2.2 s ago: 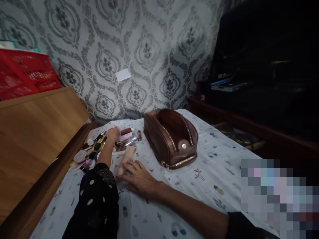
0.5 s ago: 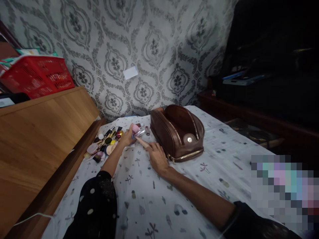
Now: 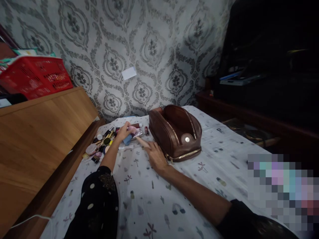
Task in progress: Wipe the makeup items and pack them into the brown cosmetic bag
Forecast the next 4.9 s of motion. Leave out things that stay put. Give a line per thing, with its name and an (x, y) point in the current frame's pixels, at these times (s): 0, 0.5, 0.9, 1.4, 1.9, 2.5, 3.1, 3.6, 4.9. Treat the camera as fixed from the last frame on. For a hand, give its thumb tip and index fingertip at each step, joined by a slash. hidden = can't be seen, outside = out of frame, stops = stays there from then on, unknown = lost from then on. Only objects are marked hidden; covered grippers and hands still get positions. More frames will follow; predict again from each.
blue cloth: (128, 139) (129, 142) (133, 148) (133, 164) (139, 168) (130, 166) (138, 171) (135, 170) (134, 166)
round pink jar: (132, 129) (135, 141) (138, 144) (138, 156) (142, 158) (138, 162) (142, 162) (142, 160) (142, 159)
left hand: (133, 129)/(131, 127) (135, 143)/(135, 136) (135, 150)/(138, 137) (129, 158)/(133, 158) (139, 158)/(139, 148) (131, 153)/(132, 151) (139, 165)/(136, 150) (136, 162)/(135, 151) (139, 163)/(137, 155)
right hand: (149, 152)/(143, 149) (150, 151)/(144, 147) (147, 152)/(142, 147) (141, 162)/(137, 150) (144, 160)/(139, 152) (138, 171)/(134, 156) (140, 169)/(136, 152) (139, 162)/(139, 155) (140, 160)/(140, 153)

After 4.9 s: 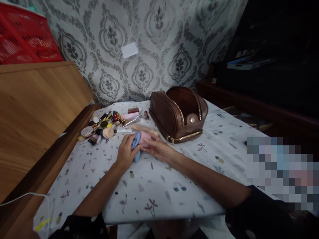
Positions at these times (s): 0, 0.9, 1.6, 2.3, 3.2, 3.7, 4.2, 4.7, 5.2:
round pink jar: (145, 139) (145, 138) (138, 141) (143, 140) (147, 143) (147, 143) (142, 143) (140, 141) (142, 141)
left hand: (141, 143)/(139, 135) (141, 144)/(140, 133) (137, 141)/(133, 134) (139, 142)/(137, 136) (140, 145)/(144, 135) (145, 147)/(141, 131) (144, 147)/(136, 134) (139, 143)/(134, 134) (145, 149)/(134, 129)
right hand: (143, 139)/(142, 134) (141, 142)/(142, 134) (144, 137)/(143, 137) (138, 143)/(139, 133) (144, 133)/(139, 136) (144, 133)/(139, 137) (142, 137)/(140, 140) (139, 142)/(140, 139) (140, 136)/(141, 137)

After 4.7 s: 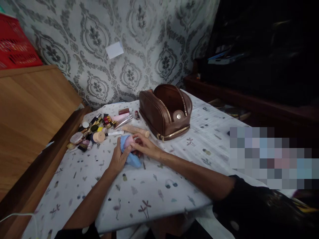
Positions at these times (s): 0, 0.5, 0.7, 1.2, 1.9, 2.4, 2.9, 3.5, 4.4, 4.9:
blue cloth: (130, 152) (135, 150) (134, 149) (134, 153) (136, 153) (136, 153) (134, 155) (135, 152) (139, 149) (141, 145)
round pink jar: (130, 143) (132, 143) (131, 143) (129, 143) (130, 143) (131, 142) (130, 143) (132, 141) (134, 141) (136, 135)
left hand: (129, 144)/(124, 136) (135, 150)/(123, 131) (134, 148)/(125, 133) (132, 145)/(125, 138) (135, 147)/(126, 134) (134, 147)/(126, 133) (128, 142)/(125, 134) (132, 143)/(127, 135) (133, 144)/(125, 135) (126, 130)/(127, 132)
right hand: (128, 144)/(130, 140) (130, 137)/(131, 138) (130, 137)/(130, 139) (130, 138)/(131, 139) (130, 137)/(131, 138) (131, 137)/(131, 137) (131, 138)/(132, 136) (132, 138)/(133, 135) (132, 140)/(134, 133) (135, 134)/(135, 129)

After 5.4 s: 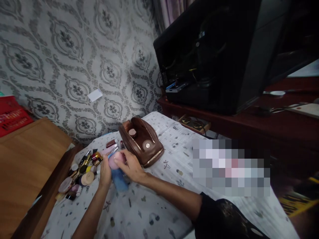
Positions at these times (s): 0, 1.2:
blue cloth: (119, 178) (107, 169)
round pink jar: (117, 161) (125, 135)
left hand: (106, 154)/(113, 153) (127, 146)/(128, 135)
right hand: (115, 161)/(117, 155) (127, 132)/(126, 132)

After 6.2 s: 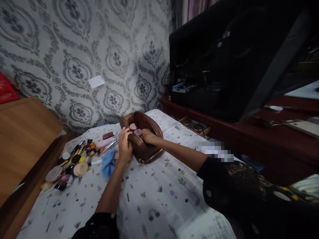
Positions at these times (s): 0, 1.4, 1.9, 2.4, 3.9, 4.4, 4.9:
blue cloth: (108, 164) (108, 164) (108, 164) (108, 164) hidden hidden (108, 174)
left hand: (129, 143)/(133, 134) (130, 141)/(133, 134) (129, 142)/(133, 134) (129, 142)/(133, 134) (116, 158)/(116, 152) (117, 156)/(117, 151) (109, 156)/(109, 154)

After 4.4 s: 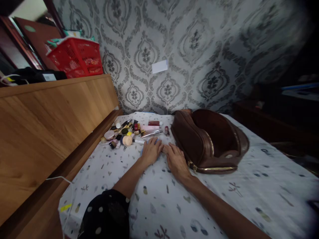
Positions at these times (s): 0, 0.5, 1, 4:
blue cloth: hidden (151, 157) (149, 152) (147, 148)
left hand: (162, 146)/(162, 141) (154, 142)/(153, 140) (146, 140)/(147, 136) unknown

